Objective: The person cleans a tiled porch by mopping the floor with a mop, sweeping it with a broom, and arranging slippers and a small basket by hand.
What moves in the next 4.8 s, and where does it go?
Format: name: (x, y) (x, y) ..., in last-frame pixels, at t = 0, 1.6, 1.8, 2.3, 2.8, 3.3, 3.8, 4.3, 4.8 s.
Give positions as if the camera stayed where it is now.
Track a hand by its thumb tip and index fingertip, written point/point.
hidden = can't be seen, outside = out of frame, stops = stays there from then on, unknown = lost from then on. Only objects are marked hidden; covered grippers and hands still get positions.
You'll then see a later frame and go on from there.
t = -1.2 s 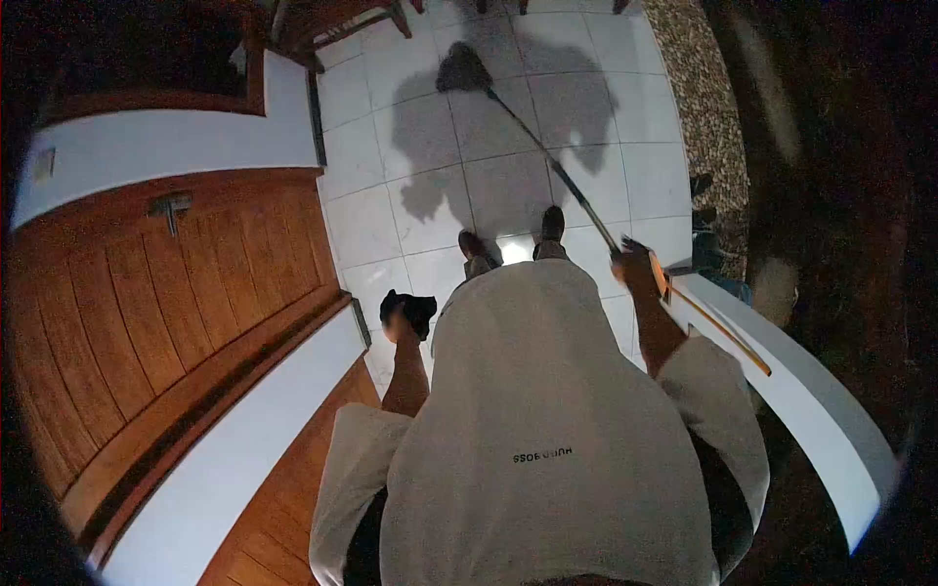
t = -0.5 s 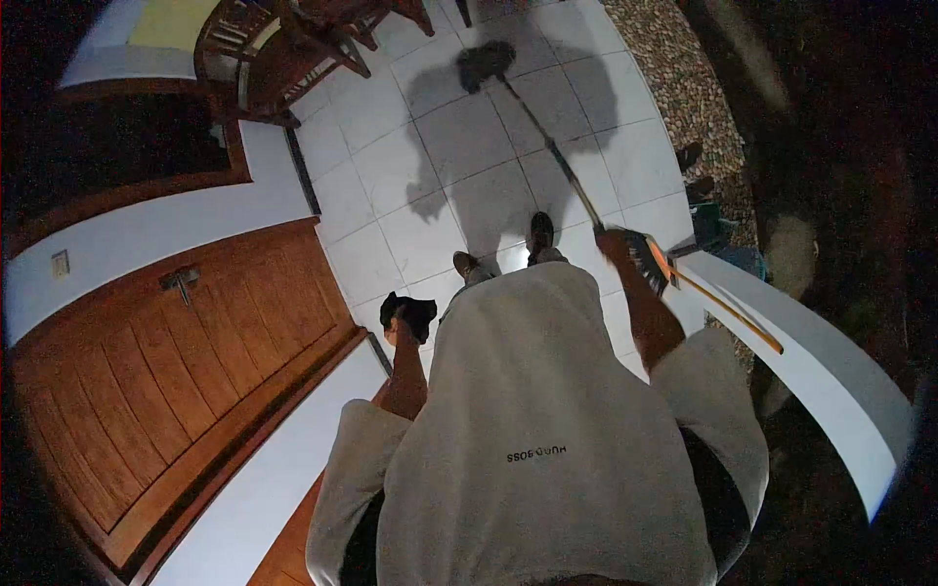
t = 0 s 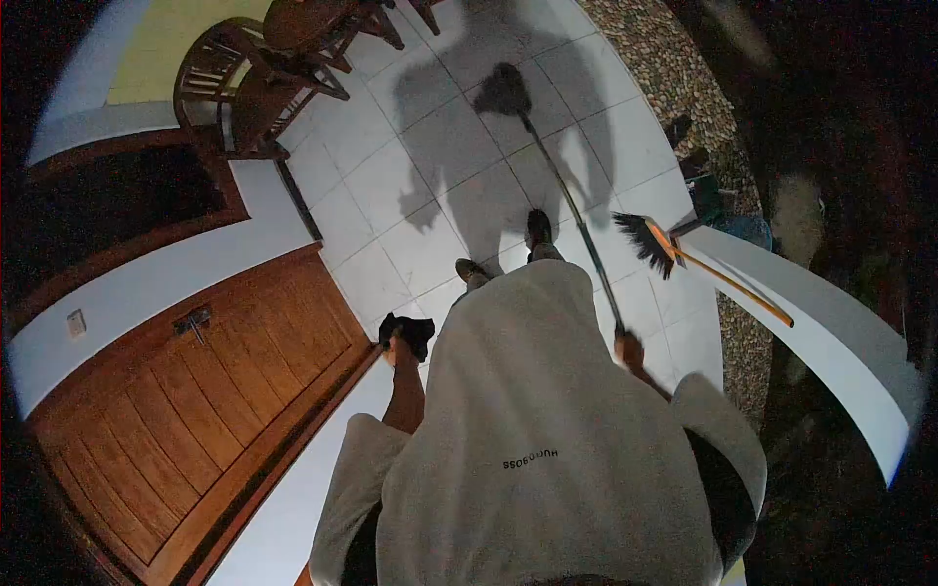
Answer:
string mop with teal and metal handle: (554, 171) (585, 103) (584, 68) (587, 181) (583, 228) (542, 259) (474, 263) (438, 256) (495, 336)
black cloth: (409, 334) (405, 355) (408, 363) (398, 348) (384, 366) (372, 389) (378, 393) (375, 422) (414, 454)
left hand: (395, 327)/(398, 326) (394, 350)/(397, 349) (395, 363)/(398, 364) (379, 346)/(386, 343) (366, 356)/(374, 351) (363, 383)/(367, 384) (370, 391)/(369, 387) (369, 418)/(367, 413) (410, 450)/(407, 446)
right hand: (617, 335)/(621, 328) (601, 204)/(599, 201) (601, 139)/(601, 143) (585, 316)/(589, 307) (568, 343)/(563, 339) (545, 381)/(547, 375) (535, 391)/(536, 386) (504, 353)/(503, 345) (571, 427)/(574, 423)

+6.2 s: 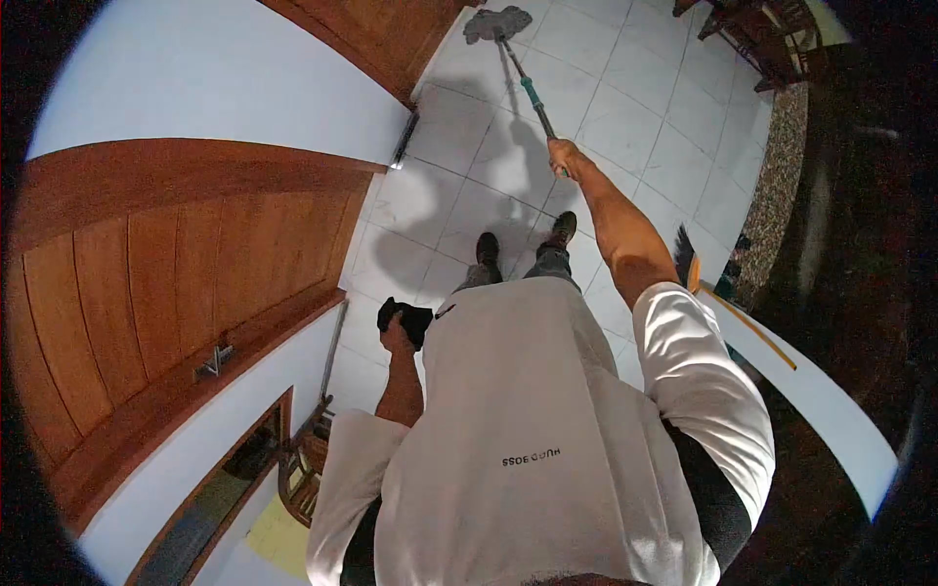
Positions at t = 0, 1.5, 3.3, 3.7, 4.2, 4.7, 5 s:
string mop with teal and metal handle: (525, 81) (631, 318) (640, 316) (694, 298) (778, 262) (767, 335) (782, 306)
black cloth: (407, 321) (425, 338) (530, 285) (579, 257) (629, 271) (659, 258) (645, 261)
left hand: (398, 310)/(399, 311) (425, 334)/(415, 330) (533, 286)/(531, 279) (584, 252)/(583, 241) (634, 266)/(627, 258) (665, 249)/(654, 245) (649, 250)/(640, 247)
right hand: (545, 158)/(549, 165) (622, 409)/(625, 416) (567, 431)/(574, 424) (647, 384)/(640, 388) (755, 315)/(750, 317) (748, 410)/(741, 416) (761, 371)/(755, 381)

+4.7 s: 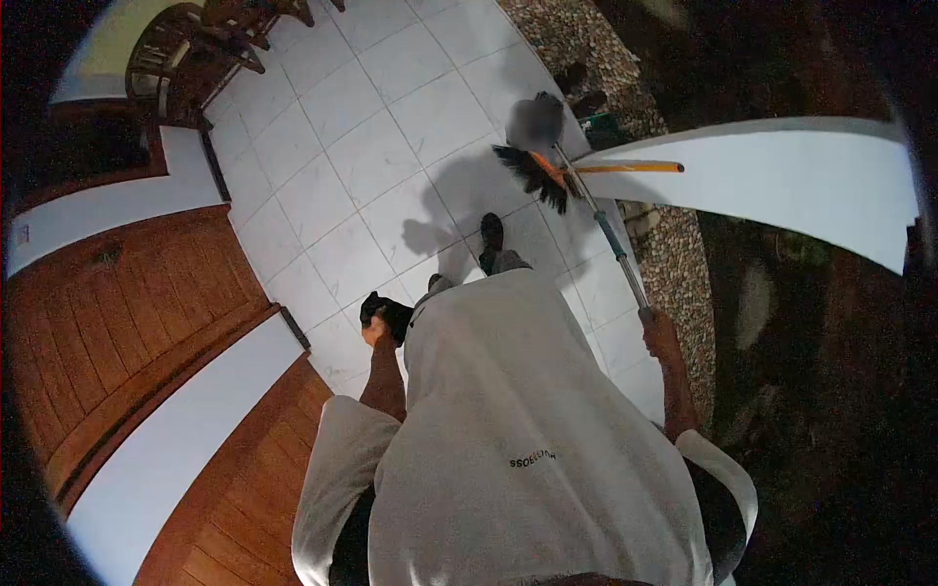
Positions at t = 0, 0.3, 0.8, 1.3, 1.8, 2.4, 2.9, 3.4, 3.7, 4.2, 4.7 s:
string mop with teal and metal handle: (592, 205) (573, 155) (511, 51) outside outside outside outside outside outside outside outside
black cloth: (387, 315) (388, 324) (378, 297) (331, 159) (325, 111) (331, 83) (324, 67) (323, 81) (340, 119) (351, 127) (330, 107)
left hand: (378, 310)/(377, 309) (376, 320)/(376, 317) (371, 287)/(377, 289) (322, 155)/(325, 152) (318, 107)/(318, 106) (320, 80)/(326, 85) (315, 65)/(314, 67) (316, 80)/(316, 82) (325, 115)/(330, 126) (344, 125)/(346, 135) (316, 104)/(322, 113)
right hand: (645, 311)/(644, 322) (621, 254)/(626, 269) (551, 127)/(552, 121) (505, 43)/(504, 46) outside outside outside (510, 25)/(499, 20) outside (503, 30)/(497, 27) outside

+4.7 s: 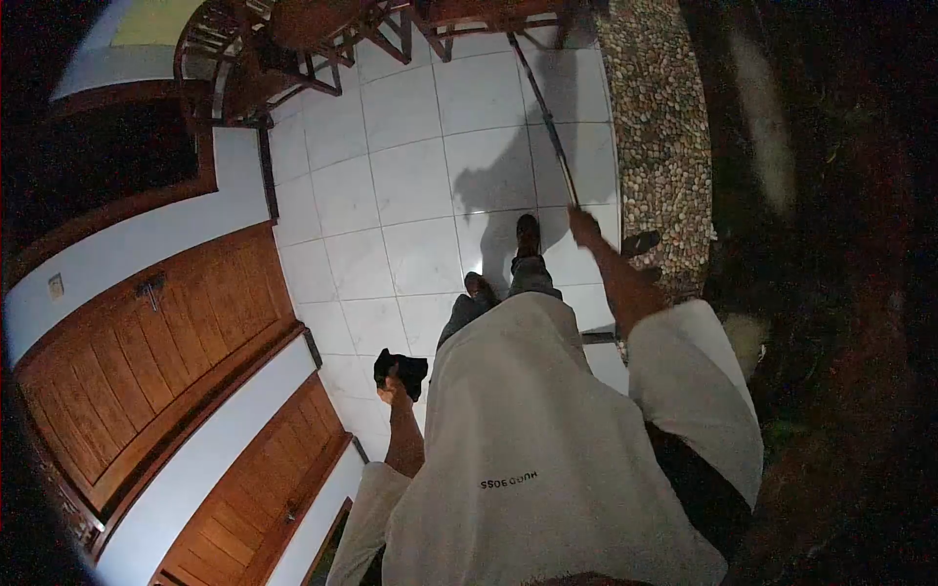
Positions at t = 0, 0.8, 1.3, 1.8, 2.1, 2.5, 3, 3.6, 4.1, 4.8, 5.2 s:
string mop with teal and metal handle: (545, 111) (559, 120) (581, 241) (628, 129) (615, 207) (530, 314) (577, 285) (639, 383) (607, 426) (601, 423) (605, 410)
black cloth: (402, 372) (402, 357) (405, 362) (395, 357) (383, 360) (362, 371) (362, 389) (397, 435) (408, 455) (399, 471) (393, 471)
left hand: (390, 371)/(393, 368) (392, 355)/(394, 355) (401, 356)/(396, 356) (396, 349)/(396, 343) (376, 357)/(379, 350) (361, 367)/(359, 359) (365, 386)/(365, 379) (401, 434)/(399, 424) (411, 454)/(409, 448) (398, 471)/(394, 461) (393, 470)/(390, 465)
right hand: (573, 218)/(572, 212) (586, 230)/(587, 237) (586, 363)/(587, 353) (622, 233)/(617, 236) (574, 335)/(572, 331) (507, 438)/(510, 436) (550, 383)/(545, 386) (640, 496)/(647, 496) (626, 514)/(638, 519) (625, 516)/(636, 511) (590, 493)/(594, 486)

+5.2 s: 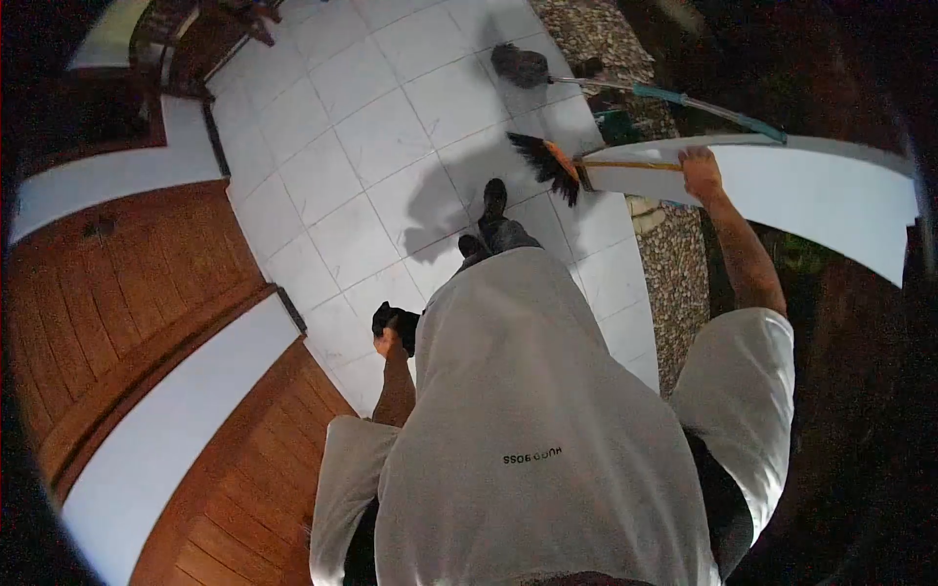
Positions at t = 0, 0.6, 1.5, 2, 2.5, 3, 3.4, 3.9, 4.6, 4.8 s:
orange broom with black bristles: (608, 164) (600, 169) (515, 188) (622, 141) (536, 183) (572, 171) (551, 216) (601, 271) (555, 233) (595, 259)
black cloth: (396, 325) (395, 344) (403, 344) (407, 342) (409, 343) (416, 367) (410, 399) (422, 411) (458, 427) (474, 429)
left hand: (394, 320)/(388, 316) (388, 340)/(383, 336) (397, 343)/(391, 336) (401, 337)/(398, 334) (401, 340)/(399, 337) (414, 367)/(409, 364) (408, 394)/(402, 388) (420, 409)/(413, 401) (456, 424)/(449, 419) (474, 427)/(467, 422)
right hand: (690, 168)/(686, 151) (663, 182)/(668, 178) (589, 215)/(592, 225) (620, 187)/(626, 193) (595, 218)/(593, 227) (596, 248)/(602, 260) (581, 296)/(582, 304) (600, 387)/(600, 403) (600, 315)/(604, 323) (643, 342)/(647, 351)

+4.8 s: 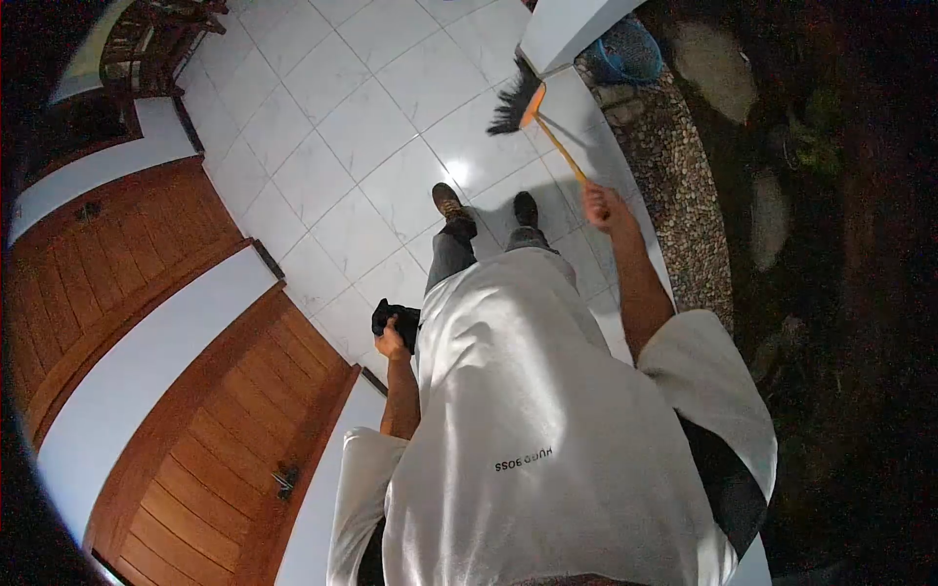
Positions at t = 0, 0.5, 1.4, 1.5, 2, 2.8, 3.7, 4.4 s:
orange broom with black bristles: (553, 139) (618, 167) (664, 211) (625, 233) (575, 246) (529, 347) (677, 326) (718, 311)
black cloth: (396, 322) (440, 332) (459, 363) (459, 371) (452, 393) (456, 397) (516, 425) (526, 435)
left hand: (394, 318)/(387, 314) (436, 329)/(428, 324) (455, 358)/(446, 354) (456, 366)/(448, 362) (448, 391)/(442, 387) (452, 395)/(446, 390) (517, 423)/(513, 418) (531, 435)/(523, 431)
right hand: (591, 179)/(598, 188) (621, 234)/(623, 241) (643, 262)/(645, 267) (627, 286)/(629, 292) (615, 280)/(614, 282) (564, 367)/(570, 369) (664, 368)/(668, 370) (682, 341)/(682, 344)

